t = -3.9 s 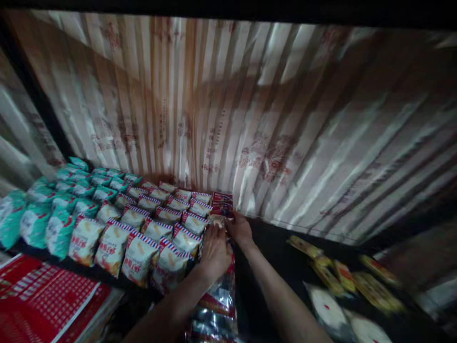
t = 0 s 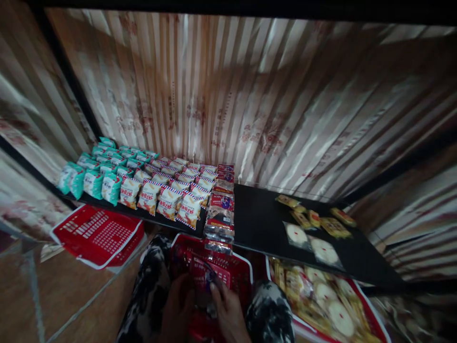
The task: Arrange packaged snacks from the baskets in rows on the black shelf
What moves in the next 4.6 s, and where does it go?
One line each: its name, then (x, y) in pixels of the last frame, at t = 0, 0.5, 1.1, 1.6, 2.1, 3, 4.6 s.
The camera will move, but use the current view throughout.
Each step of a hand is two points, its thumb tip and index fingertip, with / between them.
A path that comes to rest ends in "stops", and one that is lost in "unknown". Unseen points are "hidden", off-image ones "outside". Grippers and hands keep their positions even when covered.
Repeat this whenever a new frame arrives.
red and silver snack packet: (203, 283) (228, 257) (237, 205) (228, 191) (225, 189) stops
left hand: (190, 289)/(188, 277) (220, 266)/(219, 270) (228, 223)/(231, 209) (229, 208)/(228, 195) (229, 204)/(226, 193) (226, 203)/(225, 197) (196, 275)/(198, 278)
right hand: (211, 285)/(204, 280) (238, 255)/(233, 248) (242, 199)/(246, 193) (233, 187)/(234, 183) (230, 187)/(233, 180) (226, 186)/(226, 182) (202, 281)/(201, 286)

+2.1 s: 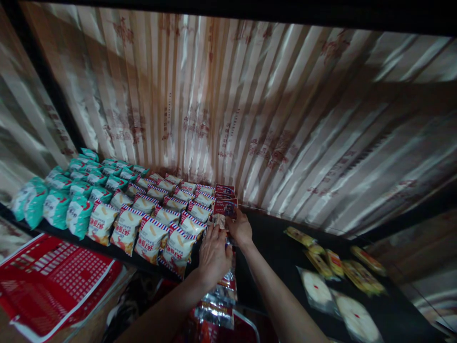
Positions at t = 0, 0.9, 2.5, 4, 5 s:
red and silver snack packet: hidden hidden outside (251, 335) (218, 249)
left hand: (228, 246)/(225, 229) (225, 244)/(224, 233) outside outside/(232, 335) (207, 266)/(212, 255)
right hand: (229, 217)/(233, 208) (225, 216)/(225, 210) outside (263, 334)/(263, 305) (228, 233)/(229, 222)

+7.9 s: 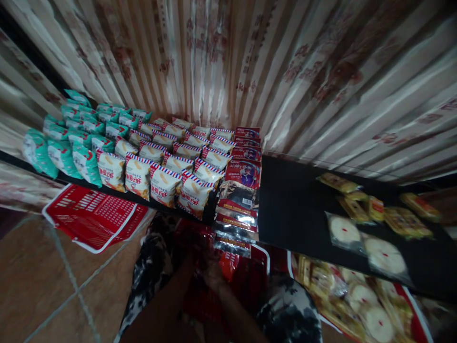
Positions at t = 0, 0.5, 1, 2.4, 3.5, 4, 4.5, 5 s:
red and silver snack packet: hidden (205, 262) (202, 291) (266, 239) (240, 206) (242, 204) stops

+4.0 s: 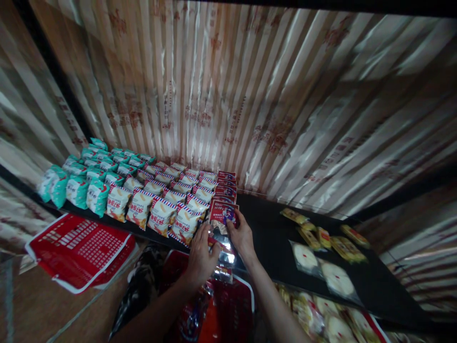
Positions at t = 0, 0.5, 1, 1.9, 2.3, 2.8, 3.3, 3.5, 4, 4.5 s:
left hand: (215, 243)/(211, 225) (219, 232)/(213, 215) (222, 227)/(216, 211) (228, 224)/(231, 213) (234, 218)/(229, 206) (233, 217)/(230, 205) (237, 221)/(233, 209) stops
right hand: (230, 219)/(234, 209) (231, 218)/(235, 207) (232, 217)/(235, 206) (232, 217)/(235, 208) (239, 218)/(238, 211) (243, 227)/(241, 221) (245, 231)/(235, 223) (243, 231)/(231, 224) (249, 223)/(238, 217) (245, 203)/(232, 199)

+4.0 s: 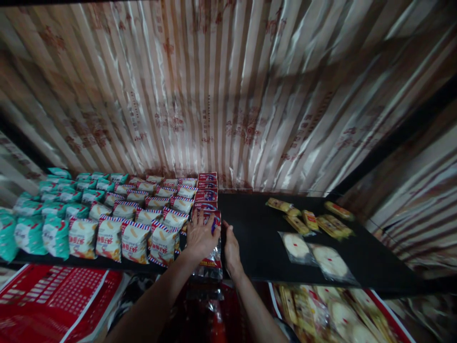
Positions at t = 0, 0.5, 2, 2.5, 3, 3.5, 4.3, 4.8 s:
red and silver snack packet: hidden hidden (189, 333) outside outside outside outside (226, 332)
left hand: (217, 227)/(213, 214) (215, 227)/(212, 214) (182, 336)/(187, 325) unknown
right hand: (230, 225)/(222, 221) (224, 204)/(213, 202) unknown

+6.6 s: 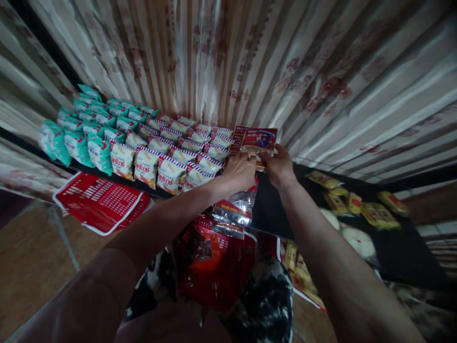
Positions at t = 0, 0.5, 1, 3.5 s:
red and silver snack packet: (256, 151) (254, 144) (246, 144) (247, 142)
left hand: (250, 171)/(255, 159) (257, 161)/(258, 152) (255, 159)/(251, 150) unknown
right hand: (259, 151)/(266, 144) (264, 140)/(264, 139) (256, 140)/(257, 136) unknown

